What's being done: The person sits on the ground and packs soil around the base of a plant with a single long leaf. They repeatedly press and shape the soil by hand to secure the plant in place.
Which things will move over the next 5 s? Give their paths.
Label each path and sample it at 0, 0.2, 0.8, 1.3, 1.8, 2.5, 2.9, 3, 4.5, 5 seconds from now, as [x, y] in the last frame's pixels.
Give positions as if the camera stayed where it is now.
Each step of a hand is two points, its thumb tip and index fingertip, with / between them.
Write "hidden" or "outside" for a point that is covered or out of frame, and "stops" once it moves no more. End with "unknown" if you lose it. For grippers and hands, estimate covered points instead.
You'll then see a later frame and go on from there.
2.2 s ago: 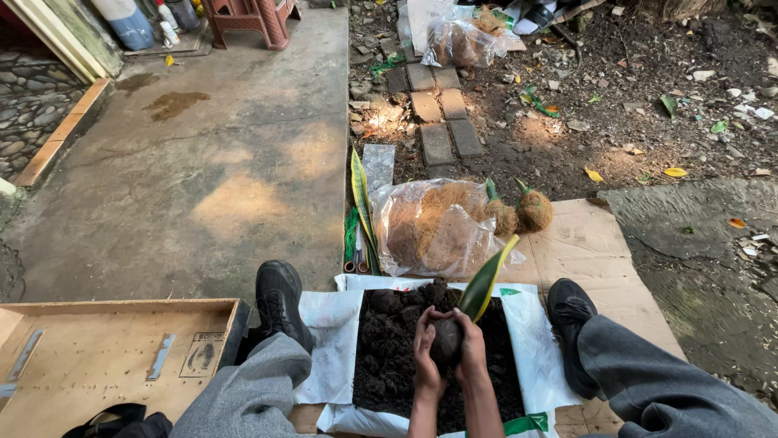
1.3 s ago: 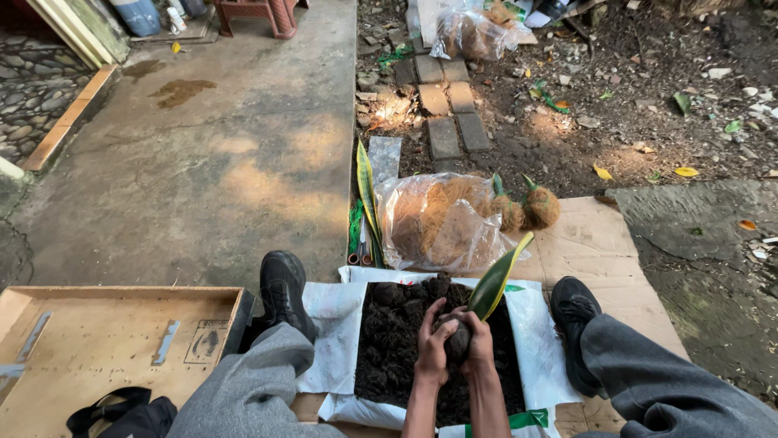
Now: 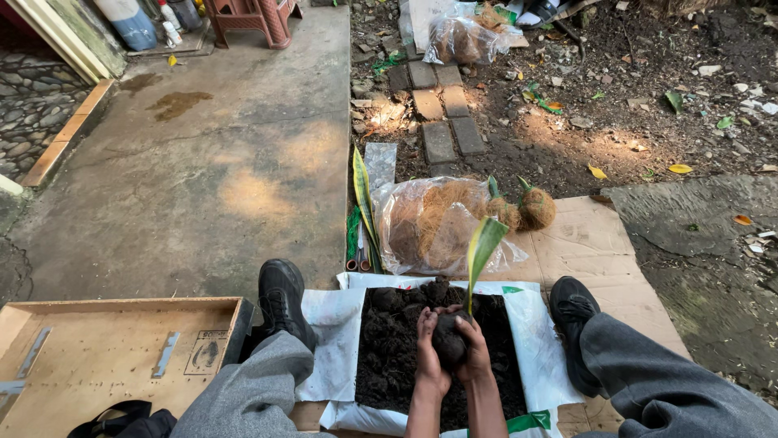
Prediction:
left hand: [430, 317]/[428, 306] [446, 324]/[427, 307] [432, 317]/[424, 309] [421, 319]/[425, 307] [425, 321]/[438, 314] [432, 325]/[428, 310] [441, 322]/[431, 306] [445, 325]/[432, 305] [441, 323]/[430, 302] [416, 320]/[433, 309]

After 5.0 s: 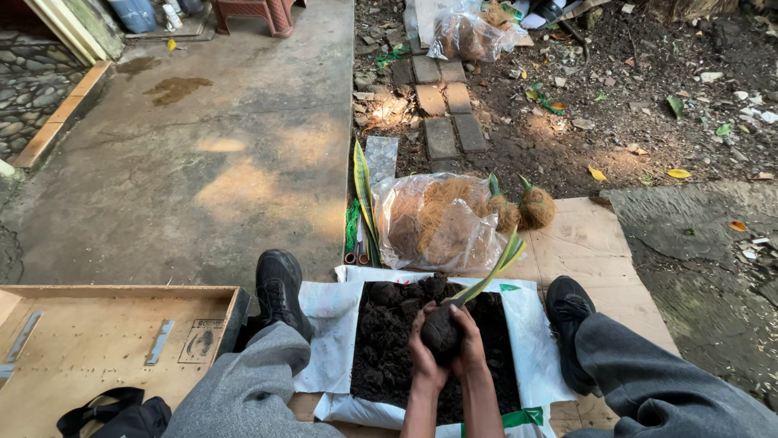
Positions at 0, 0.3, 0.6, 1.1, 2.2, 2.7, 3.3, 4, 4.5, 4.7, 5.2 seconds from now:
left hand: [417, 313]/[434, 302] [427, 314]/[424, 296] [415, 313]/[431, 302] [411, 314]/[428, 305] [436, 313]/[421, 298] [412, 314]/[430, 303] [425, 315]/[422, 308] [427, 317]/[418, 303] [448, 323]/[426, 300] [448, 321]/[433, 303] [451, 325]/[422, 295]

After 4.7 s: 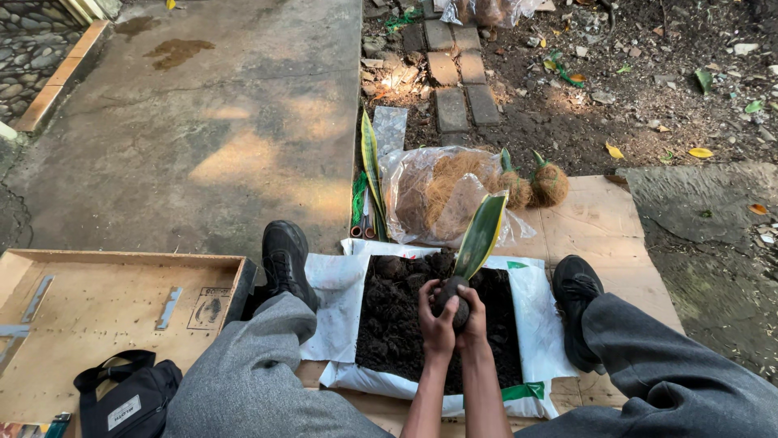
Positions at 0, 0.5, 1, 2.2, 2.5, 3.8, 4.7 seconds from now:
left hand: [455, 299]/[439, 282] [458, 304]/[430, 273] [428, 295]/[429, 281] [444, 299]/[436, 279] [438, 300]/[437, 279] [419, 296]/[437, 283] [449, 300]/[424, 279]

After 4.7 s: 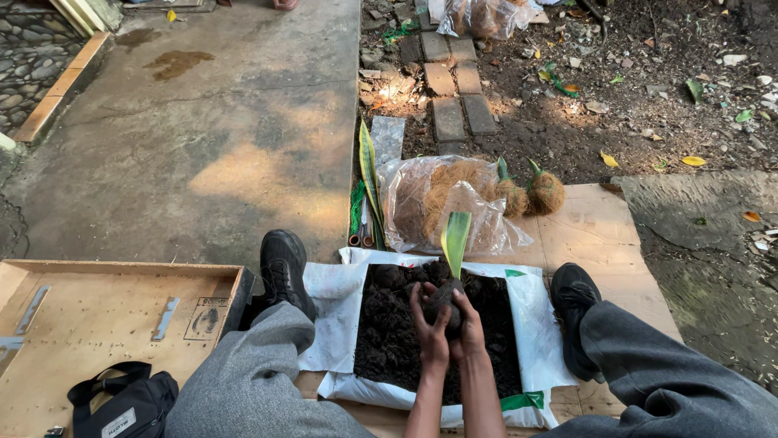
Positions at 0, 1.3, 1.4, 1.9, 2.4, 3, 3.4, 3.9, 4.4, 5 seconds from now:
left hand: [446, 308]/[421, 287] [429, 306]/[429, 287] [445, 313]/[429, 287] [419, 304]/[432, 292] [436, 308]/[434, 294] [436, 307]/[433, 289] [422, 305]/[434, 291] [425, 304]/[429, 292] [426, 302]/[434, 293] [430, 301]/[438, 291]

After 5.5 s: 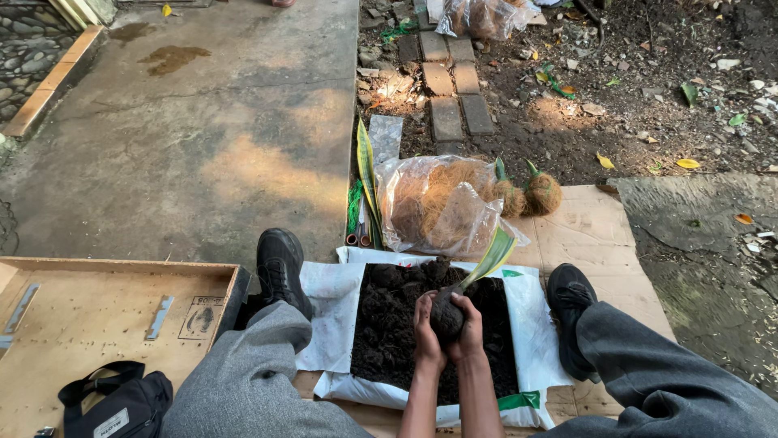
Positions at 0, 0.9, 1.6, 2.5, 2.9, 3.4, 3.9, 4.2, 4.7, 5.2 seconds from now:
left hand: [424, 300]/[436, 293] [424, 299]/[424, 288] [433, 298]/[420, 287] [436, 304]/[423, 286] [423, 302]/[431, 289] [438, 304]/[434, 288] [435, 300]/[442, 288] [429, 299]/[442, 291] [429, 299]/[442, 289] [434, 299]/[433, 288]

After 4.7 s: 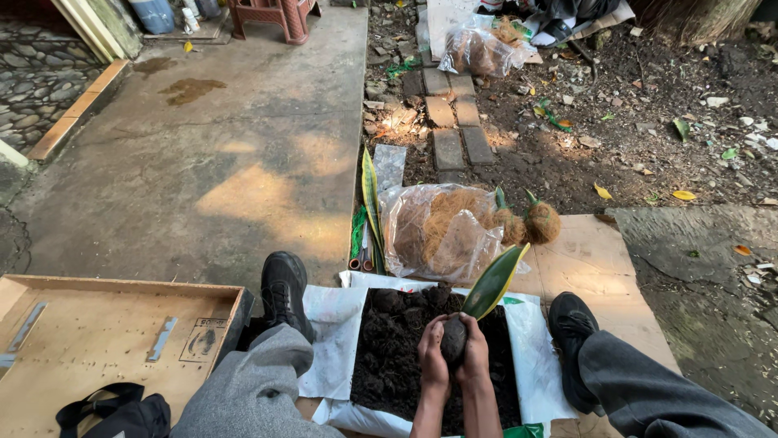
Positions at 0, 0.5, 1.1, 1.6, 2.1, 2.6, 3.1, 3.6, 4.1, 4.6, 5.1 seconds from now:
left hand: [434, 323]/[447, 315] [439, 324]/[438, 313] [439, 329]/[432, 312] [447, 333]/[439, 313] [439, 327]/[449, 312] [427, 325]/[446, 318] [439, 332]/[432, 315] [425, 328]/[439, 317] [428, 327]/[437, 315] [436, 325]/[442, 313] [428, 326]/[442, 313]
right hand: [465, 315]/[453, 317] [451, 321]/[447, 316] [451, 318]/[446, 317] [456, 322]/[447, 318] [463, 319]/[453, 316] [464, 321]/[448, 318] [451, 325]/[446, 319] [449, 324]/[447, 312] [452, 320]/[451, 315] [464, 315]/[457, 312] [465, 314]/[454, 313]

